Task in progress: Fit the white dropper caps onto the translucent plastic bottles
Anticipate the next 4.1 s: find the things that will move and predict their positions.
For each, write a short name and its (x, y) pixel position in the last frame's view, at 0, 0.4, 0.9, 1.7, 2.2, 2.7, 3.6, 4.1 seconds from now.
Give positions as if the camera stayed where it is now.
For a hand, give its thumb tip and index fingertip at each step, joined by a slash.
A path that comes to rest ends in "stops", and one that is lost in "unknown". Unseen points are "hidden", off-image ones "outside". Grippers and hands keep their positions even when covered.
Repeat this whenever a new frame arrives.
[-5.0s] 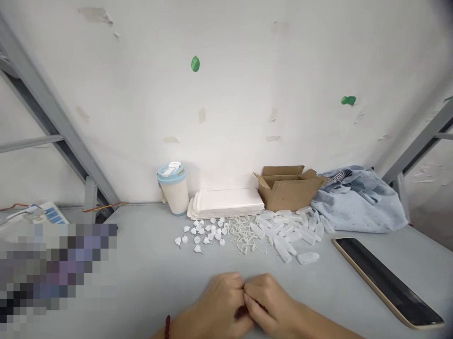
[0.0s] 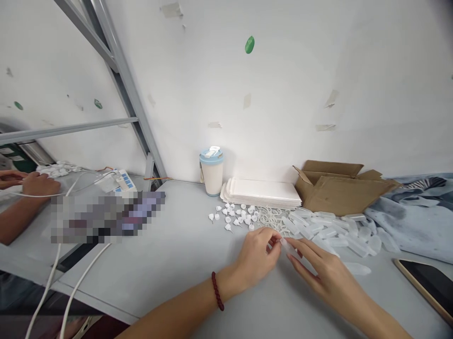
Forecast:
translucent plastic bottle: (290, 250) (291, 247) (293, 247) (292, 248) (292, 252) (290, 250) (299, 254) (231, 257)
white dropper cap with thin strap: (280, 240) (282, 240) (282, 237) (285, 241) (286, 244) (284, 239) (248, 239) (232, 239)
left hand: (278, 244)/(285, 243) (282, 242)/(288, 240) (280, 236)/(283, 237) (286, 245)/(286, 245) (291, 245)/(283, 242) (293, 246)/(290, 247) (291, 264)/(297, 241) (225, 267)/(233, 248)
right hand: (294, 257)/(283, 243) (295, 254)/(283, 241) (296, 253)/(284, 239) (294, 257)/(282, 237) (293, 259)/(283, 240) (295, 258)/(288, 241) (292, 251)/(287, 243) (269, 284)/(261, 268)

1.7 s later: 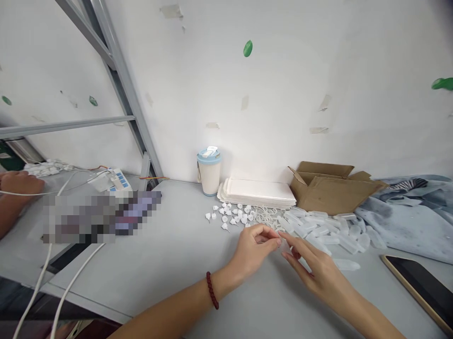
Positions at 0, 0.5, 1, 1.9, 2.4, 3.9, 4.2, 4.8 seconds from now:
translucent plastic bottle: (287, 245) (287, 248) (285, 246) (291, 250) (227, 255) (225, 251) (225, 253) (227, 257)
white dropper cap with thin strap: (280, 238) (281, 240) (279, 236) (248, 236) (233, 237) (233, 233) hidden hidden
left hand: (281, 242)/(281, 242) (286, 242)/(278, 239) (288, 242)/(285, 244) (286, 260)/(292, 238) (221, 265)/(229, 246) (218, 268)/(230, 238) (260, 240)/(270, 233) (270, 221)/(271, 228)
right hand: (288, 254)/(277, 235) (287, 256)/(278, 237) (289, 255)/(282, 239) (286, 248)/(282, 240) (264, 280)/(257, 265) (284, 259)/(275, 259) (296, 242)/(287, 241) (299, 232)/(284, 223)

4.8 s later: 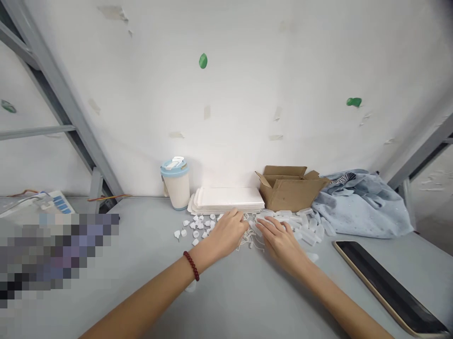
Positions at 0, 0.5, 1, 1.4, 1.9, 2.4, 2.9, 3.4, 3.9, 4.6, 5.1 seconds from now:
translucent plastic bottle: hidden hidden (263, 235) (261, 241) (251, 255) (252, 260) (253, 259) (253, 258) (224, 262) (204, 273) (201, 274)
white dropper cap with thin strap: hidden (247, 227) (230, 221) (228, 247) (241, 257) (236, 251) (245, 244) (247, 242) (223, 244) (209, 254) (210, 252)
left hand: (242, 229)/(243, 235) (247, 229)/(248, 235) (232, 219)/(232, 221) (232, 238)/(231, 239) (245, 248)/(246, 252) (248, 254)/(246, 257) (245, 257)/(243, 252) (251, 272)/(256, 254) (220, 275)/(229, 252) (189, 289)/(210, 270) (186, 292)/(211, 269)
right hand: (268, 234)/(255, 228) (268, 237)/(252, 231) (265, 238)/(257, 236) (263, 243)/(261, 242) (253, 264)/(248, 251) (253, 270)/(241, 253) (252, 257)/(243, 248) (256, 251)/(246, 247) (251, 266)/(243, 254) (252, 257)/(250, 267) (253, 253)/(253, 267)

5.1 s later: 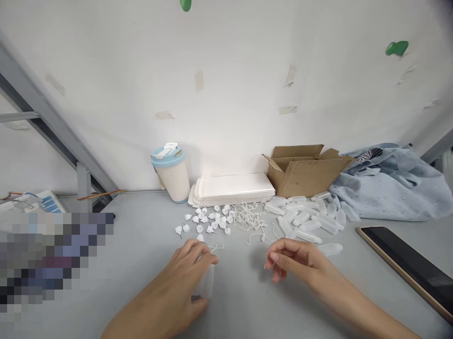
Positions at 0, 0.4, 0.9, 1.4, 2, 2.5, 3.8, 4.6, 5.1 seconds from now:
translucent plastic bottle: (207, 282) (206, 281) hidden hidden hidden hidden (207, 271) stops
translucent plastic bottle: hidden hidden (287, 227) (285, 226) (278, 231) (263, 263) (267, 261) (257, 273) (217, 285)
white dropper cap with thin strap: hidden hidden hidden (256, 232) (241, 240) (251, 251) (256, 238) (257, 252) (220, 252)
left hand: (192, 297)/(219, 269) (191, 296)/(218, 271) (240, 252)/(250, 252) (256, 242)/(261, 249) (236, 245)/(248, 248) (245, 257)/(252, 254) (261, 273)/(267, 252) (256, 282)/(266, 263) (209, 303)/(222, 274)
right hand: (268, 252)/(268, 267) (274, 243)/(272, 255) (291, 222)/(283, 221) (289, 227)/(280, 226) (284, 236)/(276, 224) (269, 273)/(260, 261) (272, 259)/(258, 245) (264, 270)/(247, 264) (255, 283)/(244, 279)

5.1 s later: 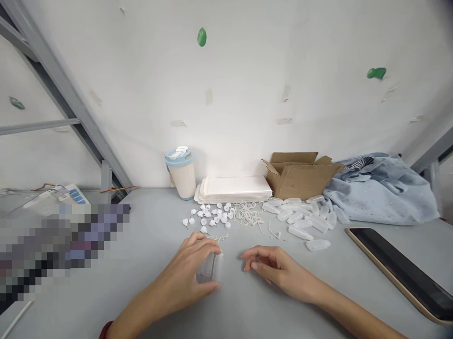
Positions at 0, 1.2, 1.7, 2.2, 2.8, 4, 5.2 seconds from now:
translucent plastic bottle: (217, 267) hidden (219, 251) (219, 251) hidden hidden hidden
translucent plastic bottle: hidden hidden (298, 228) (293, 229) (260, 240) (258, 245) (253, 255)
white dropper cap with thin strap: hidden hidden (281, 233) (244, 226) (242, 228) (254, 232) (250, 239)
left hand: (210, 280)/(222, 257) (241, 249)/(250, 243) (279, 245)/(279, 249) (240, 227)/(247, 226) (239, 231)/(247, 233) (249, 247)/(263, 241) (248, 259)/(256, 245)
right hand: (249, 264)/(240, 263) (265, 239)/(259, 243) (297, 226)/(293, 221) (299, 233)/(292, 231) (265, 246)/(273, 252) (261, 252)/(255, 235) (254, 254)/(246, 241)

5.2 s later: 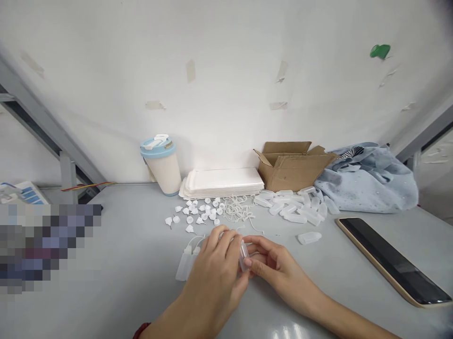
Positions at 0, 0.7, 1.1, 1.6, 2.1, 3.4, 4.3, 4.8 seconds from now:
translucent plastic bottle: (243, 256) (213, 270) (214, 272) (213, 272) (213, 272) hidden hidden (221, 278)
translucent plastic bottle: (309, 237) (309, 237) (309, 237) (309, 237) (309, 237) (309, 237) (304, 237) (251, 252)
white dropper cap with thin strap: (241, 238) (224, 241) (224, 240) (223, 239) (224, 240) hidden hidden hidden
white dropper cap with thin strap: hidden hidden hidden hidden hidden (244, 244) (238, 237) (235, 231)
left hand: (239, 261)/(247, 245) (206, 280)/(220, 266) (205, 283)/(221, 267) (202, 282)/(221, 267) (201, 285)/(224, 266) (237, 249)/(242, 253) (234, 245)/(235, 255) (242, 240)/(240, 250)
right hand: (245, 256)/(236, 240) (242, 313)/(222, 265) (241, 316)/(222, 268) (242, 318)/(221, 271) (244, 297)/(227, 260) (259, 253)/(245, 246) (299, 231)/(304, 243) (265, 263)/(252, 270)

